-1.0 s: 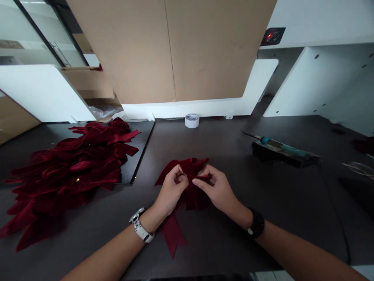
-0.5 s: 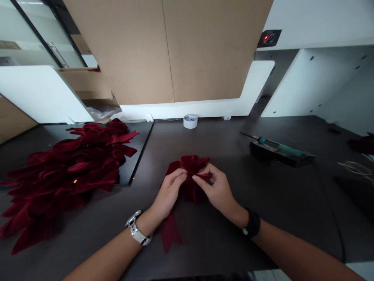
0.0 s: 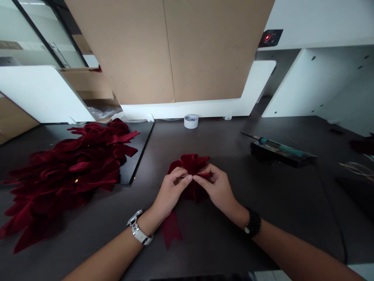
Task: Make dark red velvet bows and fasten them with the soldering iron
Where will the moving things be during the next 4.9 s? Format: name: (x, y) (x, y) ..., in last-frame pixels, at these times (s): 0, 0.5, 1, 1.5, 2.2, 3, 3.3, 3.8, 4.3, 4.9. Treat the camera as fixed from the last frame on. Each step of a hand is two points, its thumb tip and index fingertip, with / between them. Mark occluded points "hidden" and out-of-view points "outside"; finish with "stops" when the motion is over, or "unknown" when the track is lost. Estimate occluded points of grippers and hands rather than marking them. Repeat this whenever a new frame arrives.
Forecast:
dark red velvet bow: (192, 176) (191, 178) (191, 178) (192, 177) (190, 176) (193, 177) (193, 178) (195, 178) (197, 182) (201, 192)
left hand: (193, 175)/(192, 182) (193, 175)/(187, 178) (192, 175)/(188, 175) (194, 176)/(192, 175) (191, 173)/(187, 177) (194, 179)/(190, 179) (193, 181)/(194, 174) (195, 187)/(197, 179) (197, 195)/(199, 182) (197, 206)/(197, 196)
right hand: (194, 176)/(200, 179) (194, 177)/(199, 179) (193, 176)/(198, 180) (193, 178)/(199, 182) (195, 171)/(195, 174) (196, 177)/(192, 174) (196, 178)/(192, 175) (198, 181)/(193, 175) (201, 187)/(194, 182) (196, 200)/(194, 207)

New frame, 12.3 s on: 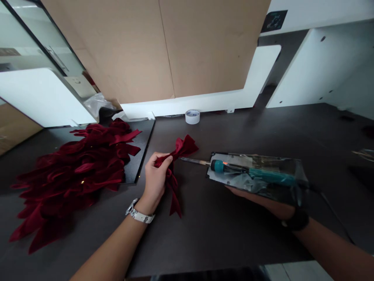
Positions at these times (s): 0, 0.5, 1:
dark red velvet bow: (174, 158) (176, 160) (164, 154)
teal soldering iron on black stand: (256, 174) (251, 179) (262, 166)
left hand: (173, 157)/(170, 156) (176, 159)/(173, 159) (163, 154)/(161, 156)
right hand: (251, 178)/(234, 183) (247, 168)/(239, 160) (239, 171)/(235, 163)

